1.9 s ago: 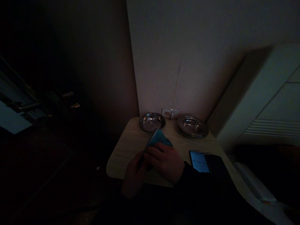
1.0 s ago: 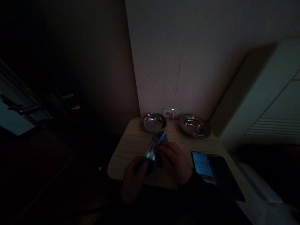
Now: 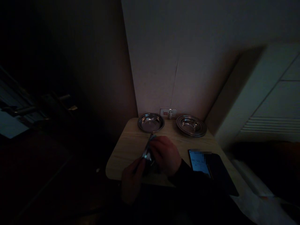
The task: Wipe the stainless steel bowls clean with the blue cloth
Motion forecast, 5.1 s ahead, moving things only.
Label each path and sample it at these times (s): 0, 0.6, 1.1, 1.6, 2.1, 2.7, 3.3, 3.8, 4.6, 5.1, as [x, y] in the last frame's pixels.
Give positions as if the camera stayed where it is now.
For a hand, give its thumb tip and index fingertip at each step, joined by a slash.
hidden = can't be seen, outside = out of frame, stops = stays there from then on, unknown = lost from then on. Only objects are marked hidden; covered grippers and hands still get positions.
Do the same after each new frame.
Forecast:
stainless steel bowl: [148, 156] [147, 159] [146, 155] [148, 154] [147, 154] [148, 154] [151, 152] [149, 149] [153, 149] [155, 150]
blue cloth: [153, 141] [152, 142] [152, 140] [157, 152] [158, 153] [157, 149] [161, 150] [158, 149] [162, 153] [163, 155]
left hand: [145, 160]/[147, 158] [144, 159]/[146, 158] [142, 159]/[145, 159] [142, 162]/[144, 160] [139, 160]/[142, 166] [144, 157]/[145, 158] [145, 157]/[147, 157] [143, 155]/[146, 155] [148, 156]/[150, 155] [150, 156]/[152, 155]
right hand: [150, 150]/[146, 149] [149, 147]/[145, 147] [147, 145]/[144, 147] [158, 140]/[155, 140] [159, 150]/[155, 148] [156, 158]/[151, 154] [160, 161]/[155, 156] [155, 149]/[150, 147] [159, 145]/[154, 143] [157, 149]/[152, 149]

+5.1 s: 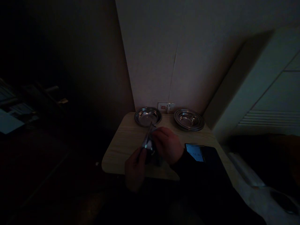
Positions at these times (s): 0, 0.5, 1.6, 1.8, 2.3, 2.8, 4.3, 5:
stainless steel bowl: [149, 146] [149, 147] [144, 152] [149, 148] [146, 147] [146, 148] [144, 149] [146, 153]
blue cloth: [157, 151] [156, 153] [149, 135] [157, 149] [156, 151] [155, 147] [153, 152] [156, 152]
left hand: [144, 152]/[147, 151] [144, 153]/[147, 153] [141, 153]/[145, 152] [143, 154]/[147, 153] [141, 154]/[144, 153] [141, 156]/[144, 154] [138, 156]/[142, 156] [137, 163]/[140, 163]
right hand: [151, 145]/[146, 145] [150, 143]/[146, 144] [147, 145]/[142, 143] [150, 141]/[145, 140] [147, 143]/[142, 140] [147, 142]/[143, 140] [146, 136]/[142, 135] [158, 144]/[155, 142]

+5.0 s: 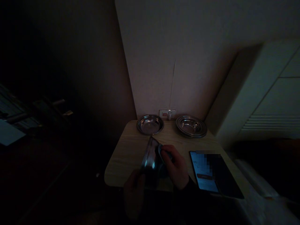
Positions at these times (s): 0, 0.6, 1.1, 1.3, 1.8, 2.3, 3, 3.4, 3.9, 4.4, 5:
blue cloth: [162, 161] [164, 162] [167, 162] [165, 154] [159, 145] [156, 147] [155, 149] [155, 143] [156, 145] [156, 143] [154, 141]
left hand: [142, 172]/[145, 172] [146, 168]/[147, 167] [143, 165]/[144, 163] [143, 164]/[143, 159] [148, 164]/[150, 162] [146, 164]/[148, 162] [146, 162]/[148, 159] [145, 163]/[149, 161] [146, 163]/[149, 160] [147, 163]/[150, 160] [143, 164]/[147, 162]
right hand: [163, 152]/[160, 150] [168, 151]/[165, 151] [174, 149]/[171, 150] [170, 150]/[168, 147] [159, 157]/[152, 152] [158, 161]/[150, 155] [156, 163]/[148, 157] [156, 158]/[148, 155] [152, 160]/[144, 156] stops

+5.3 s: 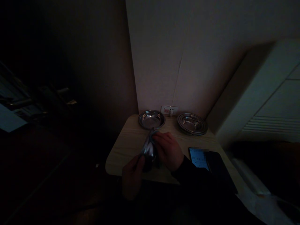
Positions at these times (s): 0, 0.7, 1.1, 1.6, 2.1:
stainless steel bowl: [149, 151] [146, 156] [147, 151] [147, 152] [138, 152]
blue cloth: [156, 139] [155, 140] [154, 134] [159, 152] [165, 151]
left hand: [143, 158]/[146, 156] [144, 159]/[146, 159] [143, 158]/[146, 156] [140, 158]/[143, 158] [125, 172]/[125, 167]
right hand: [155, 152]/[147, 147] [154, 147]/[145, 144] [152, 148]/[144, 144] [156, 134]/[149, 134] [172, 137]/[168, 135]

